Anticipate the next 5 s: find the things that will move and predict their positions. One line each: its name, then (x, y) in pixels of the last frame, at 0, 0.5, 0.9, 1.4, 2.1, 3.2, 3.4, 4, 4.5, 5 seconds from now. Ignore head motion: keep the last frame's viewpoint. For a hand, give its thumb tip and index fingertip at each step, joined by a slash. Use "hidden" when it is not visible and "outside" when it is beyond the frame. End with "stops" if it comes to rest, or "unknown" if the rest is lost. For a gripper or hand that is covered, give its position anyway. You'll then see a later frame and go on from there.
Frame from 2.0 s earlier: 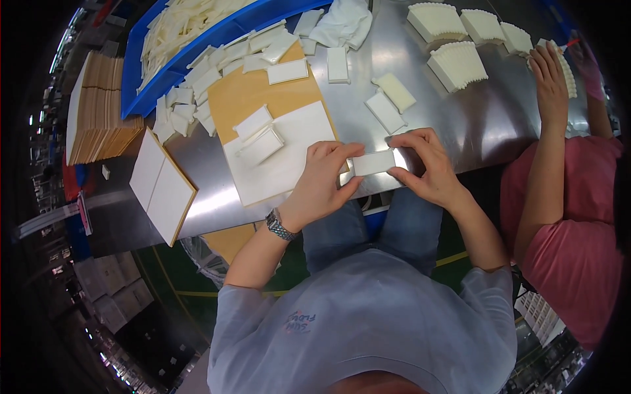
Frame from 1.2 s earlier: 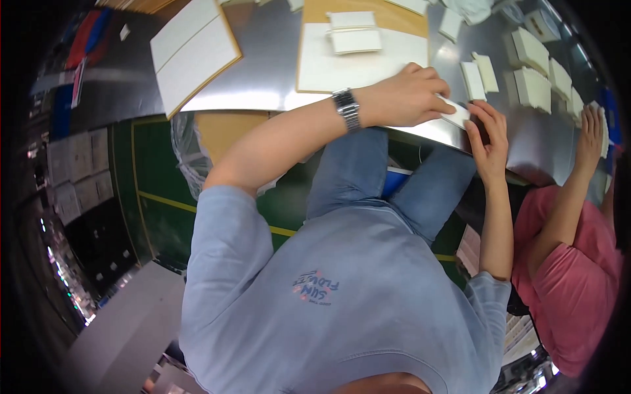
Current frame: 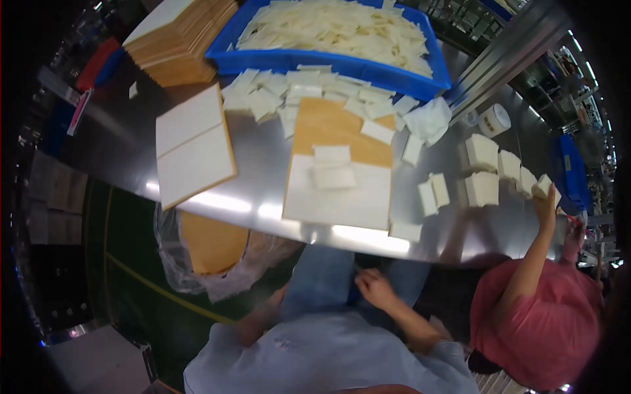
blue-topped stool: (323, 287) (296, 287) (292, 330) (294, 337) (315, 348) (340, 356) (340, 356) (323, 350) (317, 332) (314, 335)
small bunch of white plastic pieces: hidden hidden hidden hidden hidden hidden hidden (337, 228) (380, 275) (411, 196)
left hand: (301, 267)/(310, 276) (291, 286)/(287, 293) (284, 318)/(282, 326) (284, 335)/(279, 340) (296, 336)/(290, 342) (304, 338)/(297, 350) (306, 339)/(297, 350) (300, 337)/(295, 342) (283, 326)/(283, 329) (293, 313)/(286, 309)
right hand: (357, 280)/(359, 281) (543, 227)/(540, 214) (553, 253)/(551, 245) (331, 320)/(323, 313) (350, 227)/(350, 224) (322, 229)/(320, 222) (322, 230)/(321, 222) (329, 229)/(339, 223) (370, 276)/(381, 260) (373, 259)/(376, 255)

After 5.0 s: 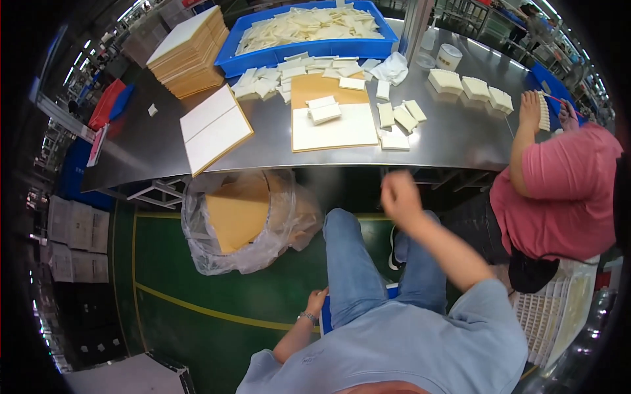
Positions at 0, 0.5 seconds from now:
left hand: (330, 287)/(323, 288) (324, 300)/(329, 303)
right hand: (388, 192)/(390, 187) (376, 300)/(377, 301)

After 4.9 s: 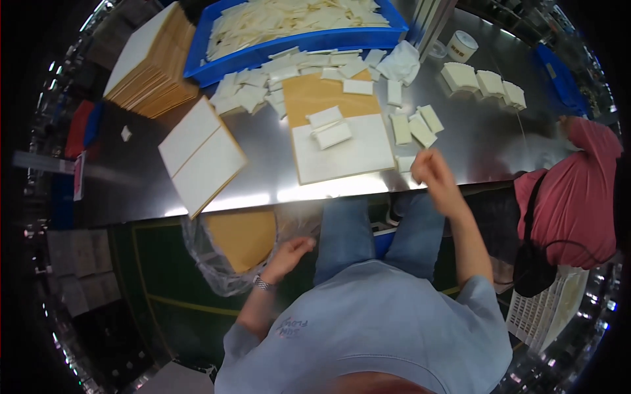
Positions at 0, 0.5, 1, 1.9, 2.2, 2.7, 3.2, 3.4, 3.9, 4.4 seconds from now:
small bunch of white plastic pieces: (411, 130) (411, 130) (411, 130) (411, 130) (411, 130) (411, 130) (408, 128) (401, 169) hidden hidden
white rectangular plastic piece: (358, 88) (358, 88) (358, 88) (352, 106) (377, 182) (385, 202) hidden hidden hidden hidden
white rectangular plastic piece: (394, 93) (394, 93) (394, 93) (438, 103) (404, 182) (389, 196) hidden hidden hidden hidden
left hand: (310, 242)/(312, 243) (328, 155)/(319, 134) (304, 109)/(299, 100) (355, 123)/(353, 97) (384, 199)/(387, 172) (393, 200)/(397, 192) (370, 162)/(388, 167) (371, 163)/(391, 170) (373, 165)/(392, 164) (373, 163)/(393, 165)
right hand: (417, 169)/(416, 166) (424, 98)/(421, 90) (438, 107)/(438, 104) (442, 123)/(436, 105) (418, 189)/(407, 166) (408, 161)/(411, 140) (416, 137)/(415, 127) (418, 168)/(414, 160) (419, 149)/(424, 135) (427, 165)/(420, 155)

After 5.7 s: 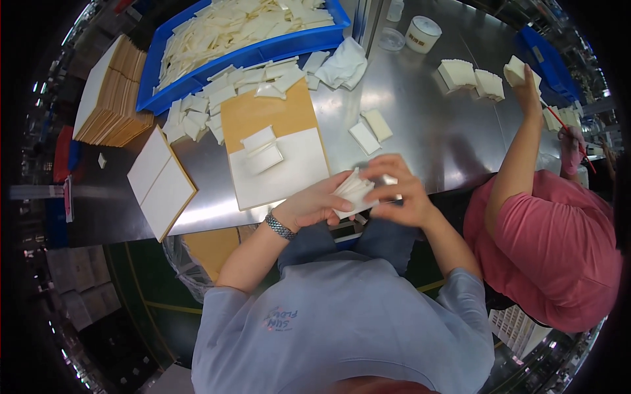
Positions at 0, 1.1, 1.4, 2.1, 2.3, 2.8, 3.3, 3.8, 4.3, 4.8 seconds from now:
white rectangular plastic piece: (365, 137) (371, 181) hidden hidden hidden hidden hidden hidden hidden hidden
cream rectangular plastic piece: (377, 124) (377, 124) (377, 124) (396, 133) (362, 179) hidden hidden hidden hidden hidden
stack of white plastic pieces: (355, 193) (366, 163) (364, 165) (361, 161) (362, 161) (363, 163) (362, 157) stops
left hand: (351, 202)/(362, 175) (354, 185)/(368, 140) (360, 194)/(369, 146) (352, 179)/(359, 143) (352, 183)/(360, 142) (356, 185)/(358, 142) (347, 176)/(354, 152) (348, 175)/(358, 152) (351, 177)/(362, 150) (349, 176)/(363, 146)
right hand: (370, 207)/(372, 194) (386, 189)/(388, 184) (379, 183)/(379, 179) (407, 138)/(404, 129) (390, 181)/(385, 172) (374, 174)/(374, 162) (372, 154)/(374, 148) (373, 152)/(373, 149) (373, 151)/(371, 147) (375, 146)/(372, 147)

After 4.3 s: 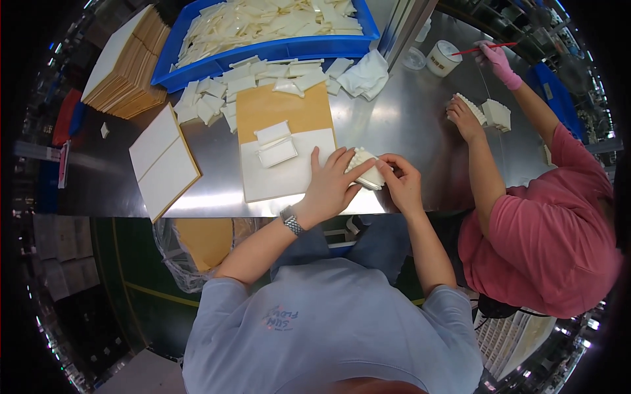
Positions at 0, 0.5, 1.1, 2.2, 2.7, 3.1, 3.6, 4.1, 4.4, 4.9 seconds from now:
yellow backing sheet with white labels: (287, 137) (287, 137) (287, 137) (287, 137) (287, 137) (287, 137) (287, 137) (287, 137) (287, 137) (311, 161)
stack of white plastic pieces: (368, 168) (369, 168) (367, 166) (399, 154) (396, 148) (398, 150) (393, 154) (391, 155) (392, 153) (405, 138)
short stack of white plastic pieces: (277, 152) (277, 152) (277, 152) (338, 178) (381, 181) (385, 166) hidden hidden hidden hidden
white rectangular plastic piece: (272, 132) (272, 132) (272, 132) (272, 132) (272, 132) (272, 132) (272, 132) (279, 133) (279, 139) (389, 157)
left hand: (357, 184)/(372, 159) (354, 183)/(373, 155) (327, 177)/(340, 146) (326, 184)/(338, 161) (364, 184)/(383, 174) (373, 175)/(394, 164) (368, 174)/(390, 159) (283, 144)/(277, 115) (276, 150)/(278, 128) (382, 158)/(385, 150)
right hand: (381, 161)/(380, 158) (384, 158)/(380, 158) (368, 187)/(379, 153) (395, 171)/(414, 148) (391, 164)/(408, 142) (400, 158)/(413, 140) (394, 166)/(410, 144) (383, 178)/(412, 143) (382, 175)/(412, 141) (397, 153)/(421, 132)

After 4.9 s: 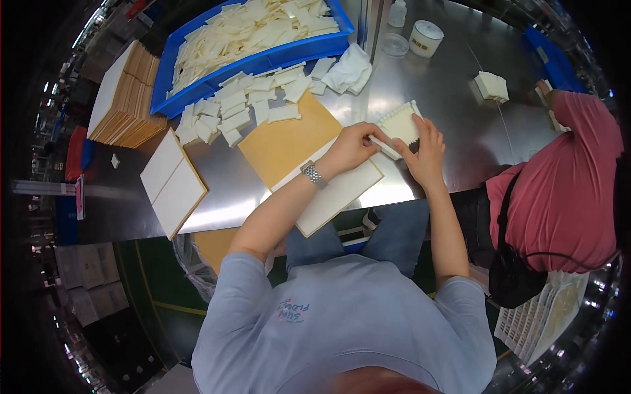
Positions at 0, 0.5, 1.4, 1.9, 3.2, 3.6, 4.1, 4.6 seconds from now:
yellow backing sheet with white labels: (309, 163) (309, 160) (309, 160) (309, 159) (295, 196) (294, 197) (299, 190) (293, 191)
stack of white plastic pieces: (398, 126) (396, 127) (449, 79) stops
left hand: (379, 150)/(381, 141) (379, 142)/(374, 122) (265, 189)/(258, 180) (317, 195)/(309, 173) (304, 210)/(305, 186) (305, 208)/(306, 184) (313, 199)/(312, 175) (225, 209)/(222, 203)
right hand: (395, 142)/(415, 117) (395, 142)/(412, 117) (436, 90)/(474, 74) (363, 107)/(369, 93) (375, 133)/(370, 128) (398, 145)/(392, 139) (343, 173)/(343, 157) (246, 194)/(242, 183)

